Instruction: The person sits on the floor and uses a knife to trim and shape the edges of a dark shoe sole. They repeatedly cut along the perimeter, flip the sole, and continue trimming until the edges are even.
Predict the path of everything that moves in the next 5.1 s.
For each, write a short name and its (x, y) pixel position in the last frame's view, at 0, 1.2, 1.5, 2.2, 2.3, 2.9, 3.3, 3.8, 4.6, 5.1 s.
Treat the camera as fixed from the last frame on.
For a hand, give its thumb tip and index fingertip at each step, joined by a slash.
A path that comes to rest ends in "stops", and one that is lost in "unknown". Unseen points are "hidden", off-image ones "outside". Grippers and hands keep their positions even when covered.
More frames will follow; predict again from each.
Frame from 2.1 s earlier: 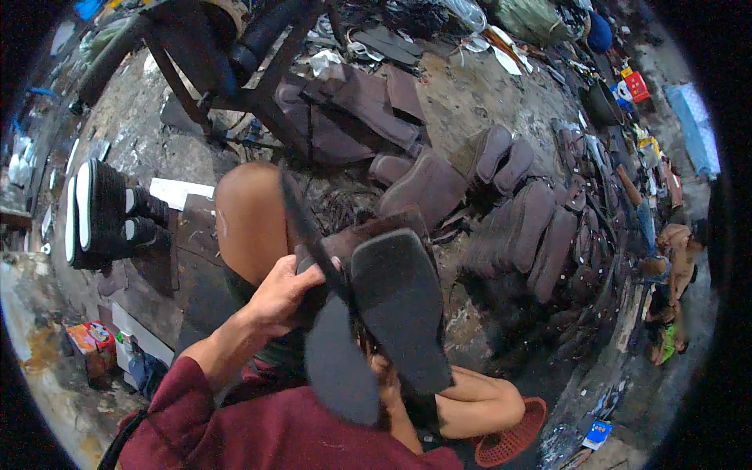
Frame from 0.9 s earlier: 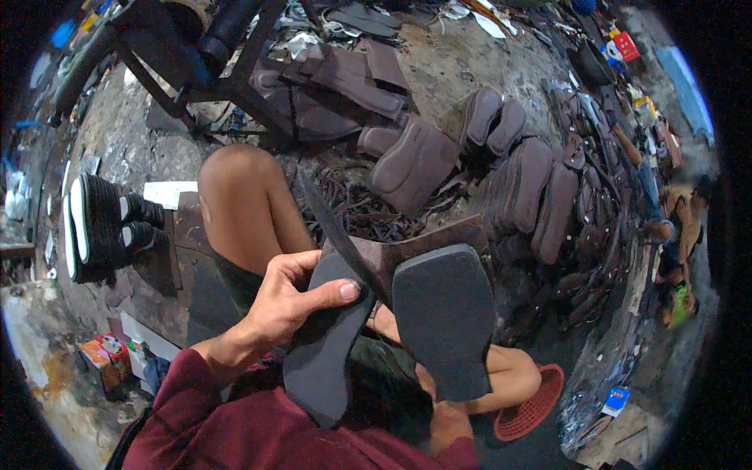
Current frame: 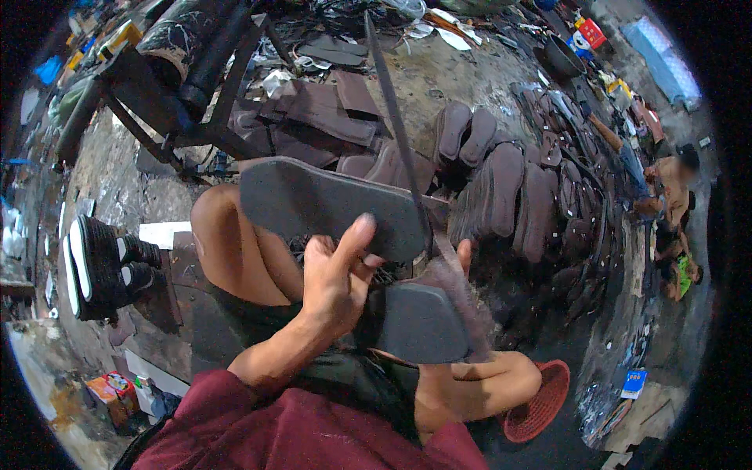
long curved knife with wooden handle: (405, 159) (339, 301) (325, 278) (268, 170) (294, 164) (369, 327) (343, 322) (350, 300) (359, 269) (462, 230)
dark shoe sole with brown face: (333, 209) (293, 255) (296, 259) (299, 263) (312, 272) (328, 340) (346, 358) (349, 335) (300, 240) (343, 273)
dark shoe sole with brown face: (411, 323) (362, 284) stops
left hand: (366, 230)/(368, 219) (298, 274)/(327, 275) (304, 283)/(323, 281) (317, 295)/(316, 275) (312, 301)/(307, 260) (340, 310)/(346, 298) (364, 352)/(370, 332) (336, 312)/(363, 283) (315, 256)/(332, 252) (342, 246)/(343, 233)
right hand: (467, 247)/(418, 267) (398, 357)/(391, 338) (367, 322)/(363, 298) (327, 228)/(319, 196) (344, 244)/(336, 209) (412, 373)/(406, 352) (430, 356)/(417, 328) (428, 313)/(421, 278) (405, 343)/(409, 315) (453, 292)/(457, 268)

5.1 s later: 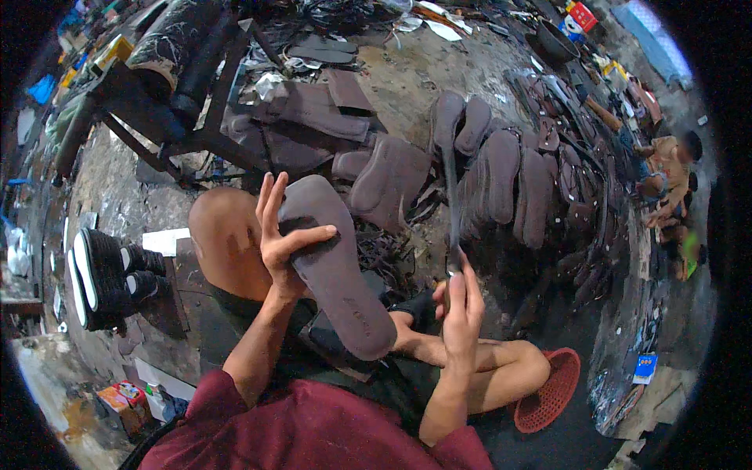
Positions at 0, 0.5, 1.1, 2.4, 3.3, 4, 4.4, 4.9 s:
long curved knife with wooden handle: (454, 217) (505, 245) (550, 226) (328, 262) (346, 304) (461, 210) (380, 274) (317, 268)
dark shoe sole with brown face: (335, 268) (379, 229) (507, 174) stops
dark shoe sole with brown face: (329, 331) (329, 331) (354, 310) (271, 247) (295, 326) (263, 142) (276, 163) (275, 220)
left hand: (333, 241)/(332, 228) (329, 220)/(313, 186) (362, 305)/(365, 254) (290, 245)/(285, 224) (312, 279)/(318, 273) (294, 211)/(279, 192) (322, 194)/(329, 202) (296, 272)/(303, 264)
right hand: (448, 280)/(452, 256) (426, 298)/(436, 278) (513, 226)/(523, 225) (356, 297)/(350, 273) (398, 359)/(393, 332) (451, 287)/(451, 262) (398, 336)/(403, 315) (390, 329)/(383, 302)

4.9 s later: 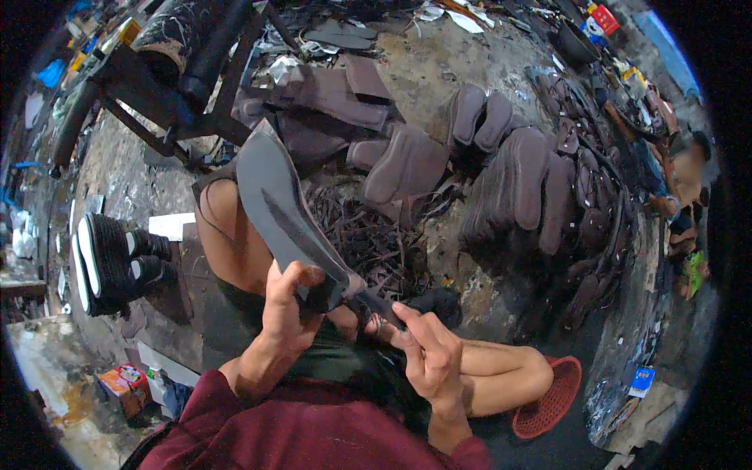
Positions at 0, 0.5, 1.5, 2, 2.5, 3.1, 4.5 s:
long curved knife with wooden handle: (329, 264) (343, 286) (338, 178) (391, 273) (359, 298) (397, 209) (508, 280)
dark shoe sole with brown face: (288, 217) (285, 229) (320, 283) (344, 322) (361, 350) (327, 214) (318, 241)
left hand: (307, 269)/(315, 260) (289, 264)/(303, 266) (294, 247)/(306, 226) (350, 292)/(356, 263) (369, 344)/(377, 307) (340, 222)/(350, 213) (314, 228)/(318, 219)
right hand: (402, 332)/(397, 304) (409, 341)/(401, 321) (367, 282)/(369, 247) (433, 346)/(438, 320) (442, 335)/(433, 287) (421, 313)/(424, 276) (527, 321)/(531, 304)

